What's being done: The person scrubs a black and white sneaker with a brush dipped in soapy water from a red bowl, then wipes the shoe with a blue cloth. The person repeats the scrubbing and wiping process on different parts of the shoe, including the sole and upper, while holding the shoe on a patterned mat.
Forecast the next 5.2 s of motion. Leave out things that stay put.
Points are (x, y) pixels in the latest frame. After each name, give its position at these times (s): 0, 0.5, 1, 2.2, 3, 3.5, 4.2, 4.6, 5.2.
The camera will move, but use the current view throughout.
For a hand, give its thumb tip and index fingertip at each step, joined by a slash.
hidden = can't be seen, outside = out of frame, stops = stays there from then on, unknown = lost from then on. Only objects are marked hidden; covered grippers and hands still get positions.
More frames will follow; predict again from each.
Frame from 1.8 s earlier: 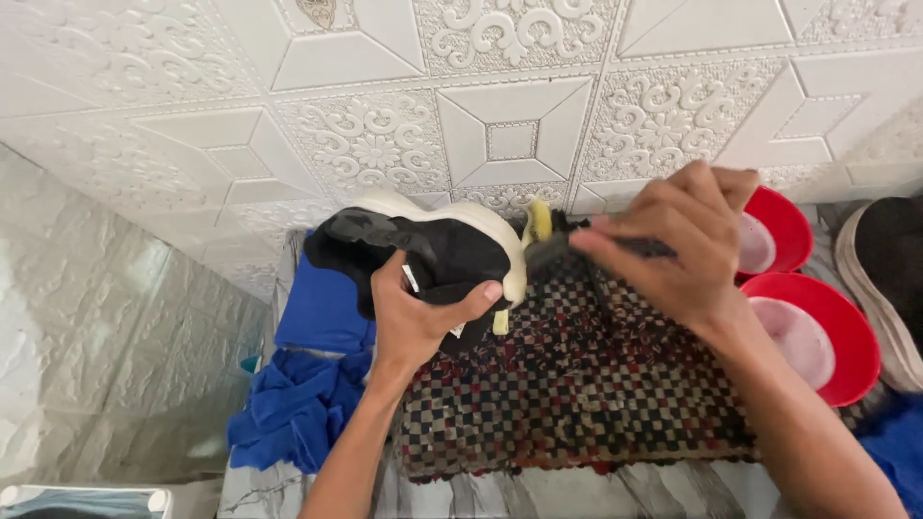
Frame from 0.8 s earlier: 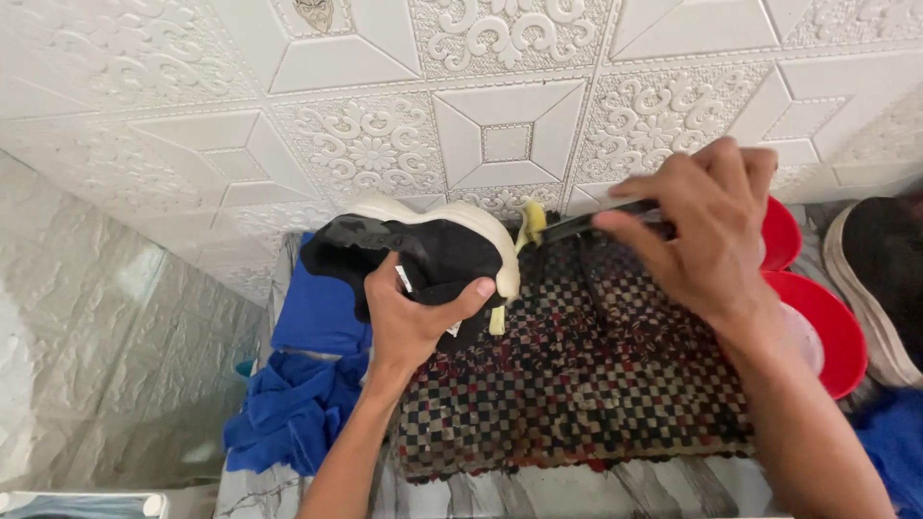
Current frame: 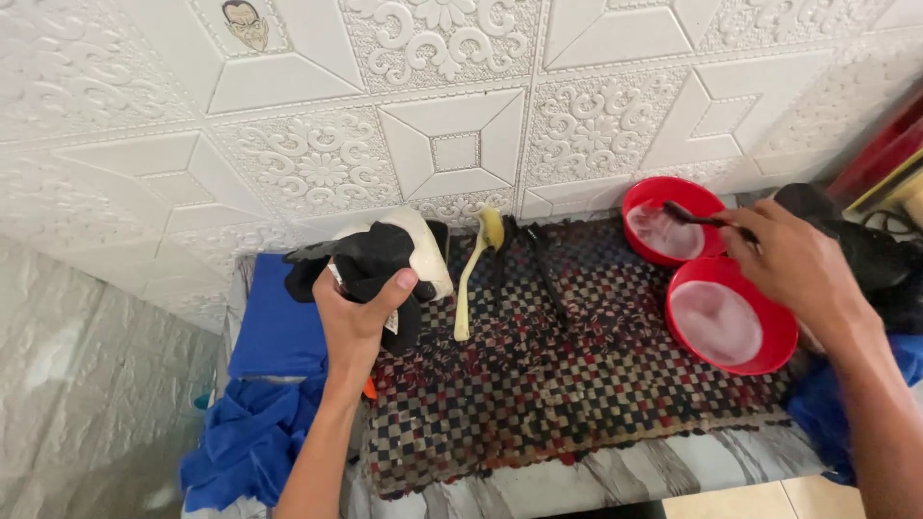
black scrubbing brush: (718, 221) (756, 312) (578, 276) (521, 230) (522, 233) (523, 244) (522, 257) (533, 248) (527, 248)
left hand: (408, 272)/(391, 254) (411, 276)/(392, 250) (441, 297)/(403, 257) (426, 294)/(377, 257) (434, 304)/(401, 268) (436, 302)/(402, 274) (425, 302)/(400, 276) (429, 303)/(398, 275) (422, 290)/(391, 272)
right hand: (728, 240)/(718, 220) (781, 327)/(775, 302) (546, 296)/(562, 276) (476, 250)/(507, 234) (477, 253)/(512, 236) (475, 285)/(513, 258) (470, 305)/(507, 273) (469, 291)/(504, 265) (468, 265)/(507, 250)

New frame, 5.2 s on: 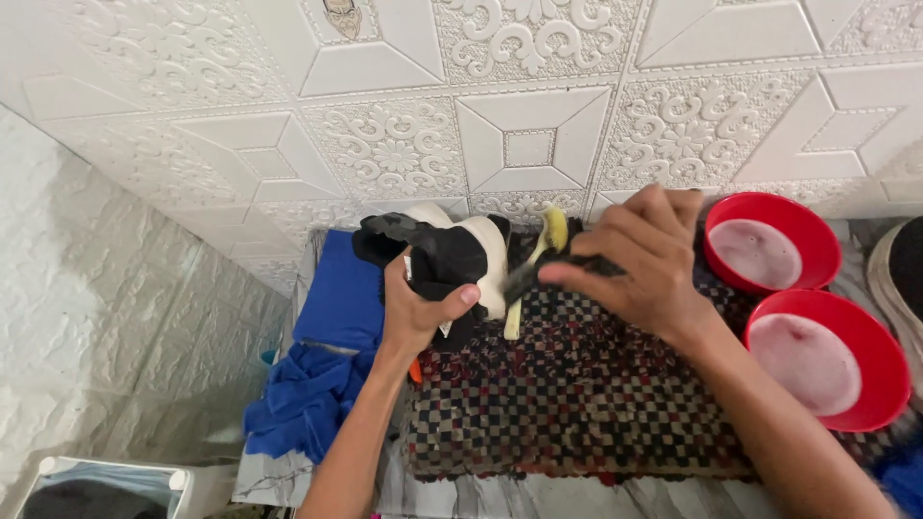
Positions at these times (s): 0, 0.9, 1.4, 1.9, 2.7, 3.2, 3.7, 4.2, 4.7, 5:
black sneaker with white sole: (437, 262) (454, 274) (447, 267) (419, 254) (413, 251) (427, 251) stops
black scrubbing brush: (594, 261) (579, 296) (606, 260) (612, 229) (600, 257) (593, 277) (598, 270) (590, 289) (611, 267) (609, 267)
left hand: (479, 289)/(450, 266) (487, 302)/(463, 269) (498, 318)/(466, 276) (481, 315)/(439, 264) (489, 322)/(439, 267) (498, 332)/(452, 271) (500, 332)/(459, 271) (493, 331)/(452, 267) (482, 331)/(438, 269) (478, 335)/(433, 271)
right hand: (529, 272)/(572, 260) (535, 303)/(568, 277) (548, 272)/(585, 257) (553, 259)/(592, 250) (541, 283)/(581, 268) (542, 300)/(581, 282) (543, 301)/(584, 280) (543, 312)/(580, 287) (545, 289)/(592, 275) (554, 276)/(594, 264)

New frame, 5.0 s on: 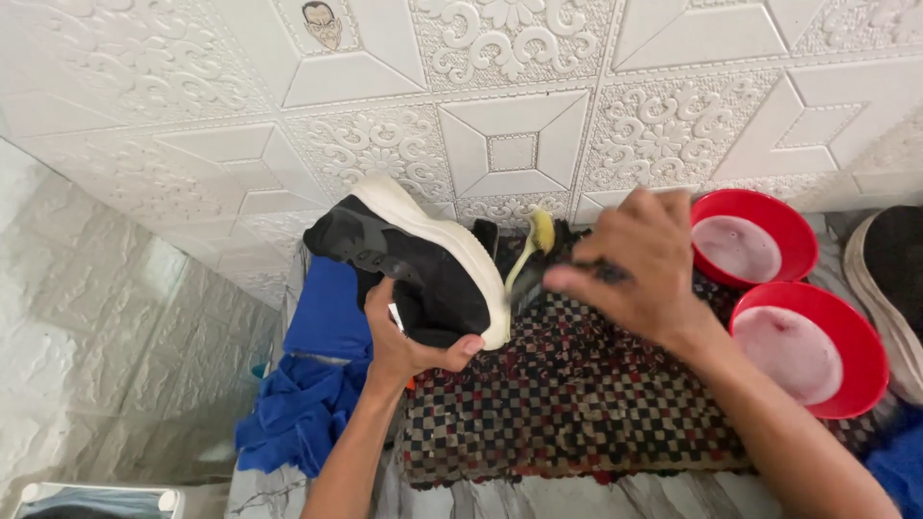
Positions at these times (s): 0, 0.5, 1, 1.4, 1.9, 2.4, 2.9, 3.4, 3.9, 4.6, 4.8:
black sneaker with white sole: (415, 264) (417, 265) (409, 268) (403, 262) (416, 265) (420, 265) (420, 269) (451, 280) (440, 278) (435, 282) (438, 293)
black scrubbing brush: (593, 267) (588, 268) (575, 289) (671, 212) (783, 255) (832, 367) (874, 367) (668, 336) (617, 260) (577, 324) (606, 288)
left hand: (468, 338)/(421, 277) (476, 307)/(441, 266) (472, 305)/(435, 266) (453, 292)/(422, 261) (450, 289)/(430, 260) (451, 293)/(423, 254) (450, 291)/(424, 255) (492, 317)/(467, 285) (482, 314)/(454, 284) (471, 304)/(447, 277) (477, 307)/(456, 279)
right hand: (540, 277)/(579, 264) (524, 290)/(573, 278) (515, 295)/(563, 285) (638, 225)/(667, 208) (799, 261)/(777, 238) (858, 380)/(840, 352) (894, 394)/(893, 362) (638, 358)/(645, 339) (572, 286)/(583, 277) (527, 328)/(552, 331) (538, 328)/(565, 317)

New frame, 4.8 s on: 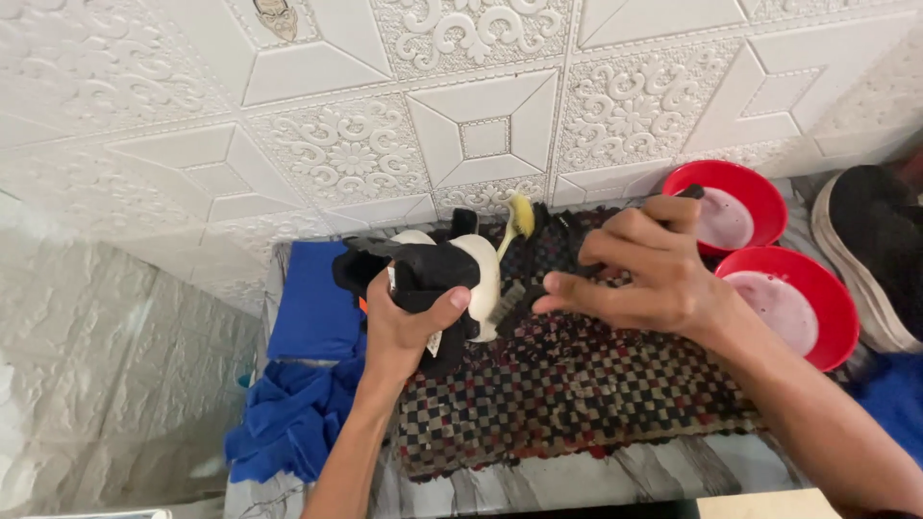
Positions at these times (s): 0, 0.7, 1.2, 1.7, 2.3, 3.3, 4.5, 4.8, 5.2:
black sneaker with white sole: (424, 283) (427, 282) (427, 281) (429, 278) (419, 272) (423, 270) (428, 270) (433, 271) (459, 288)
black scrubbing brush: (591, 262) (598, 251) (574, 288) (586, 247) (578, 254) (776, 183) (909, 307) (860, 325) (730, 322)
left hand: (465, 294)/(441, 267) (471, 301)/(446, 273) (476, 303)/(448, 278) (448, 298)/(435, 273) (448, 304)/(428, 267) (461, 326)/(434, 265) (454, 323)/(428, 275) (461, 323)/(435, 279) (499, 347)/(475, 295)
right hand: (526, 308)/(552, 295) (531, 296)/(561, 290) (518, 317)/(552, 311) (527, 295)/(551, 280) (515, 268)/(540, 257) (778, 198)/(775, 175) (892, 341)/(896, 307) (887, 342)/(887, 309) (715, 344)/(728, 332)

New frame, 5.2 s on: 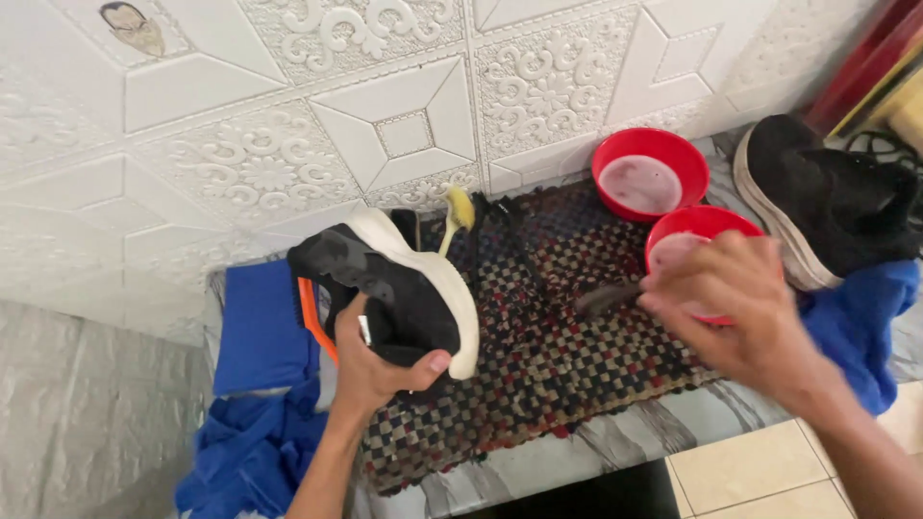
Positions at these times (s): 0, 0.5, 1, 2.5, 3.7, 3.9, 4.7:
black sneaker with white sole: (392, 293) (381, 295) (382, 292) (400, 283) (412, 339) (407, 345) (389, 342)
black scrubbing brush: (656, 287) (551, 283) (545, 283) (758, 233) (524, 213) (501, 270) (485, 299)
left hand: (439, 347)/(411, 297) (442, 381)/(400, 314) (442, 394)/(401, 313) (372, 296)/(361, 254) (410, 312)/(424, 299) (408, 311)/(415, 324) (390, 297)/(405, 329)
right hand: (646, 310)/(656, 297) (532, 319)/(539, 315) (511, 321)/(519, 301) (765, 255)/(747, 230) (474, 276)/(486, 264) (463, 289)/(482, 282) (446, 317)/(470, 308)

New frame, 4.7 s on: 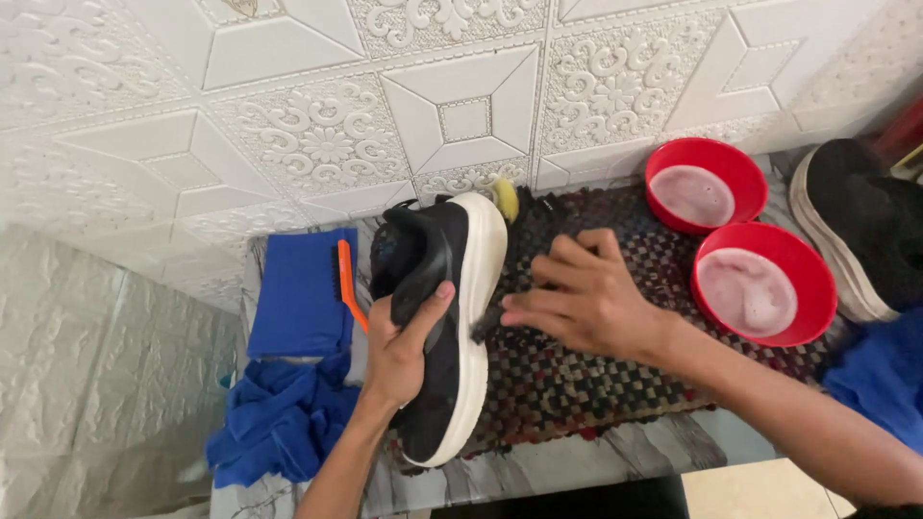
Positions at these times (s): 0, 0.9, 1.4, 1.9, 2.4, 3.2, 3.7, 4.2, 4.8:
black sneaker with white sole: (444, 326) (433, 292) (469, 306) (481, 341) (461, 350) (498, 355) (493, 397) (496, 370) (479, 284)
black scrubbing brush: (541, 294) (747, 286) (597, 325) (581, 338) (723, 214) (766, 300) (700, 258) (702, 236) (806, 282)
left hand: (450, 281)/(460, 315) (414, 249)/(411, 221) (466, 268)/(475, 271) (483, 305)/(492, 330) (430, 305)/(429, 283) (533, 298)/(523, 286) (528, 351)/(524, 330) (505, 343)/(487, 351) (478, 298)/(452, 254)
right hand: (501, 308)/(523, 302) (738, 302)/(736, 290) (549, 368)/(556, 357) (551, 339)/(565, 341) (698, 229)/(714, 200) (701, 322)/(719, 307) (614, 322)/(659, 317) (669, 250)/(693, 236) (831, 314)/(796, 275)

